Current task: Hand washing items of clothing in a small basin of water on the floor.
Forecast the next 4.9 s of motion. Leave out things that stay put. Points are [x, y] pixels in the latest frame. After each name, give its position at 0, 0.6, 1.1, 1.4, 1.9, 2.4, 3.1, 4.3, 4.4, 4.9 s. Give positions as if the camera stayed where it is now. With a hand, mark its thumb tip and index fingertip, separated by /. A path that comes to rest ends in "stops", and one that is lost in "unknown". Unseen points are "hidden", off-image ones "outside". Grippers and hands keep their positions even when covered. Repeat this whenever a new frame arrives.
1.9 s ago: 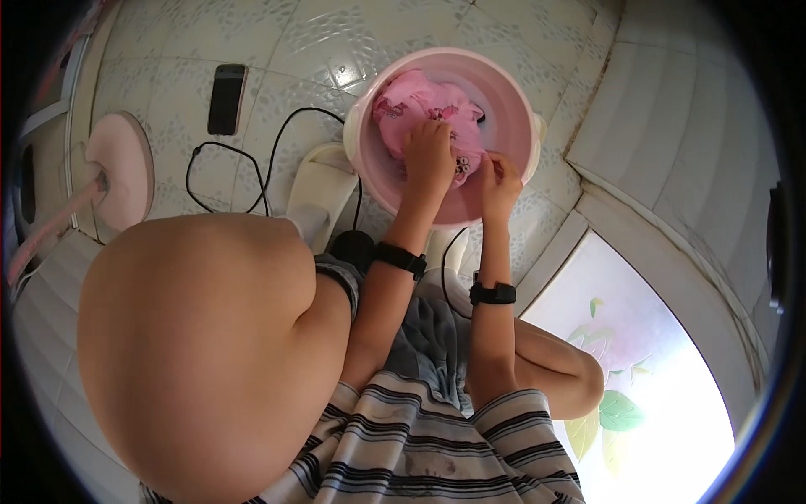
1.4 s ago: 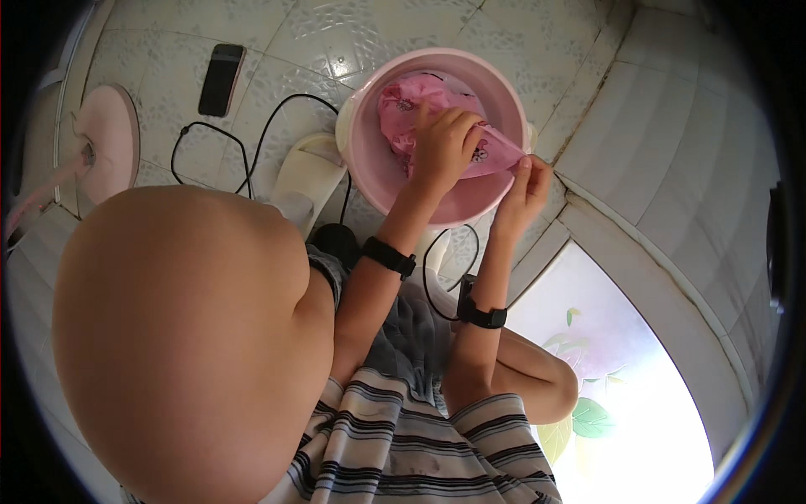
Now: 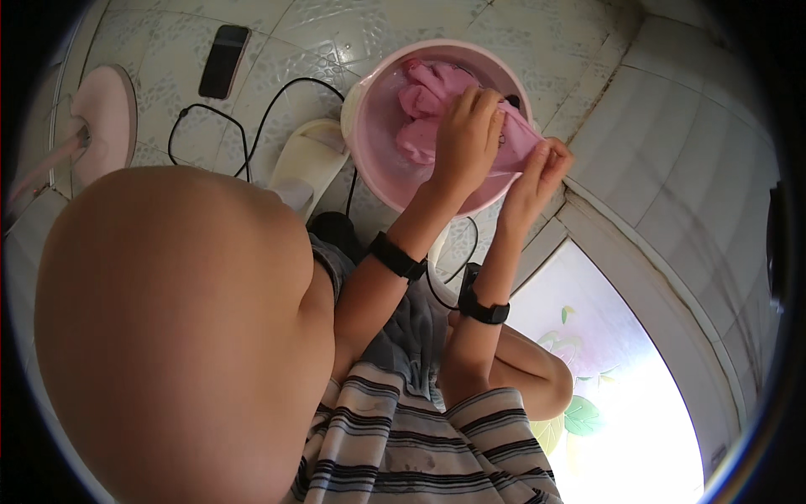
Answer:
pink garment with black trim: [447, 113] [456, 121] [445, 120] [416, 117] [442, 138] [439, 137] [441, 141] [435, 111] [441, 112] [471, 129]
left hand: [500, 111]/[499, 99] [422, 112]/[437, 104] [429, 116]/[457, 119] [421, 131]/[433, 130] [455, 132]/[469, 136] [445, 132]/[459, 134] [438, 113]/[452, 114] [467, 135]/[464, 132] [490, 147]/[486, 143] [598, 191]/[594, 187]
right hand: [544, 144]/[541, 139] [502, 126]/[497, 127] [425, 127]/[434, 144] [409, 130]/[419, 148] [471, 118]/[473, 140] [456, 143]/[456, 164] [465, 136]/[463, 142] [482, 149]/[488, 137] [476, 150]/[486, 139] [499, 147]/[509, 137]

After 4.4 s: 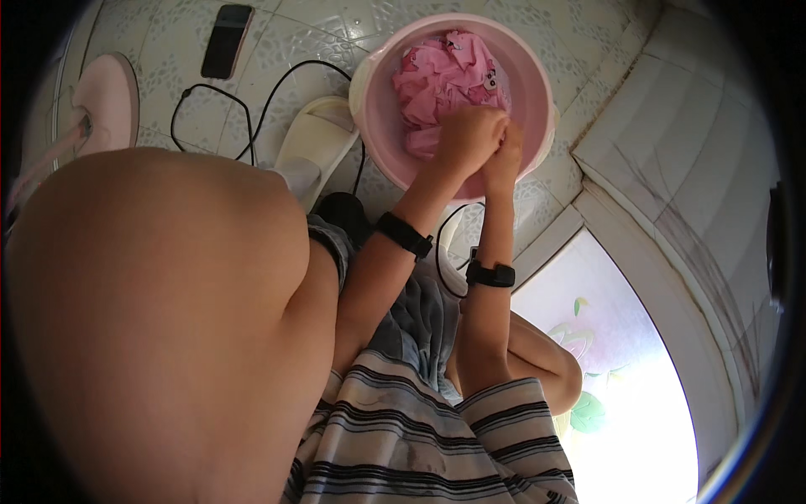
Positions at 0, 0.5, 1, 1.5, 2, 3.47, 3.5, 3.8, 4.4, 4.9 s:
pink garment with black trim: [450, 86] [482, 104] [473, 101] [454, 91] [471, 96] [444, 119] [444, 121] [433, 98] [447, 92] [456, 98]
left hand: [502, 124]/[499, 120] [621, 177]/[616, 172] [613, 188]/[603, 182] [559, 88]/[561, 98] [494, 161]/[510, 101] [485, 145]/[486, 131] [485, 146]/[487, 129] [464, 86]/[442, 59] [461, 110]/[459, 79] [421, 90]/[425, 69]
right hand: [488, 127]/[498, 115] [513, 125]/[523, 113] [492, 109]/[502, 93] [507, 102]/[516, 94] [517, 123]/[527, 107] [536, 103]/[515, 103] [541, 108]/[521, 106] [488, 137]/[498, 125] [476, 125]/[478, 125] [519, 137]/[527, 123]

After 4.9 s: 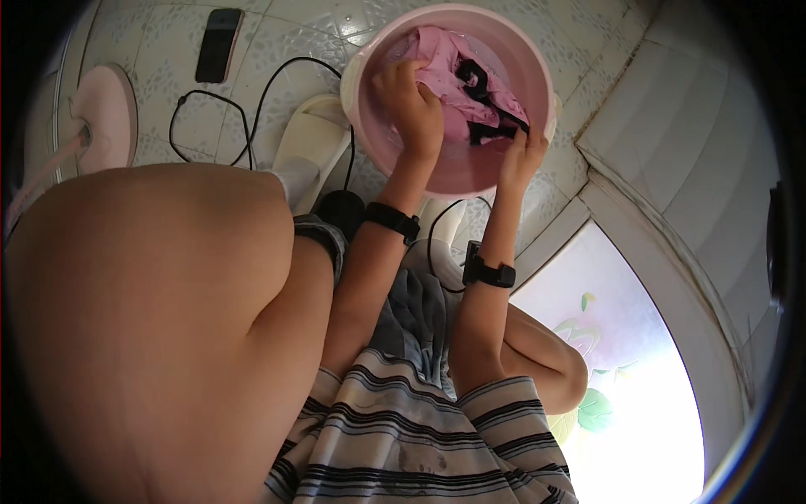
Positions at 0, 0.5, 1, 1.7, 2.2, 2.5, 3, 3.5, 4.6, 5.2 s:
pink garment with black trim: [456, 91] [460, 96] [480, 116] [459, 112] [462, 117] [450, 105] [454, 114] [469, 118] [457, 114] [447, 110]
left hand: [419, 84]/[421, 63] [465, 119]/[459, 94] [438, 41]/[433, 36] [448, 93]/[445, 85] [447, 41]/[451, 36] [411, 20]/[422, 17] [487, 79]/[497, 74] [515, 84]/[532, 89] [473, 123]/[478, 107] [467, 138]/[465, 121]
right hand: [523, 130]/[531, 115] [558, 140]/[556, 131] [557, 153]/[552, 146] [540, 137]/[531, 121] [493, 155]/[507, 146] [536, 165]/[532, 161] [447, 125]/[510, 112] [490, 142]/[504, 130] [506, 142]/[534, 113] [534, 107]/[512, 107]

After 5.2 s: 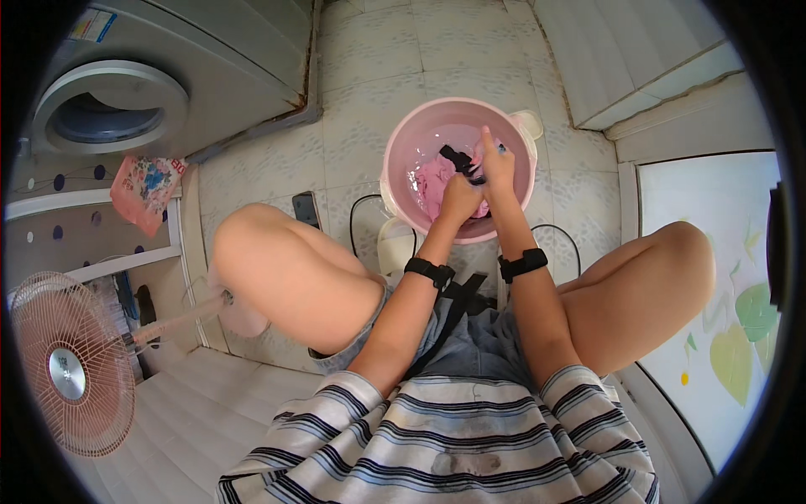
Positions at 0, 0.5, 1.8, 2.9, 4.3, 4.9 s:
left hand: [483, 185]/[476, 177] [476, 186]/[476, 180] [478, 206]/[476, 200] [477, 184]/[468, 182] [442, 142]/[440, 138] [428, 135]/[418, 135]
right hand: [483, 129]/[476, 142] [471, 129]/[457, 134] [477, 144]/[481, 157] [464, 143]/[471, 155] [467, 165]/[469, 144] [497, 144]/[497, 138]

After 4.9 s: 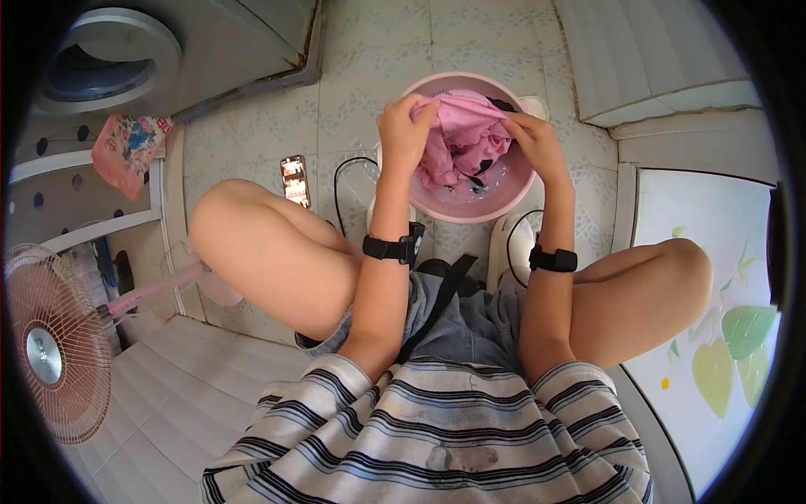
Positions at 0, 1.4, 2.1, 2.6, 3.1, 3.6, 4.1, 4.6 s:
pink garment with black trim: [461, 136] [440, 146] [424, 148] [443, 145] [441, 147] [391, 146] stops
left hand: [435, 104]/[423, 103] [484, 149]/[490, 152] [468, 148]/[477, 154] [480, 146]/[489, 153] [493, 160]/[486, 166] [483, 122]/[496, 124] [492, 114]/[499, 120] [457, 108]/[455, 102]
right hand: [507, 122]/[506, 116] [481, 123]/[494, 142] [455, 143]/[470, 158] [484, 123]/[494, 141] [513, 123]/[509, 110] [475, 90]/[444, 117] [490, 93]/[444, 110] [510, 92]/[482, 79]

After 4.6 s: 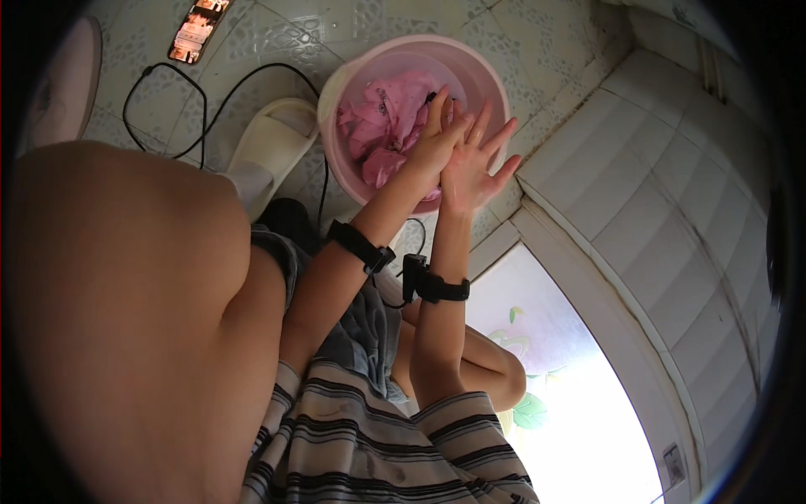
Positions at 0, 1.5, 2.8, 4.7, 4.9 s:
pink garment with black trim: [394, 126] [394, 126] [421, 131] [408, 106] [411, 105]
left hand: [466, 113]/[461, 94] [367, 80]/[415, 78] [428, 75]/[431, 83] [423, 133]/[392, 108] [423, 118]/[414, 113]
right hand: [523, 158]/[514, 119] [426, 122]/[427, 115] [491, 157]/[507, 152] [400, 151]/[414, 146] [402, 171]/[408, 160]

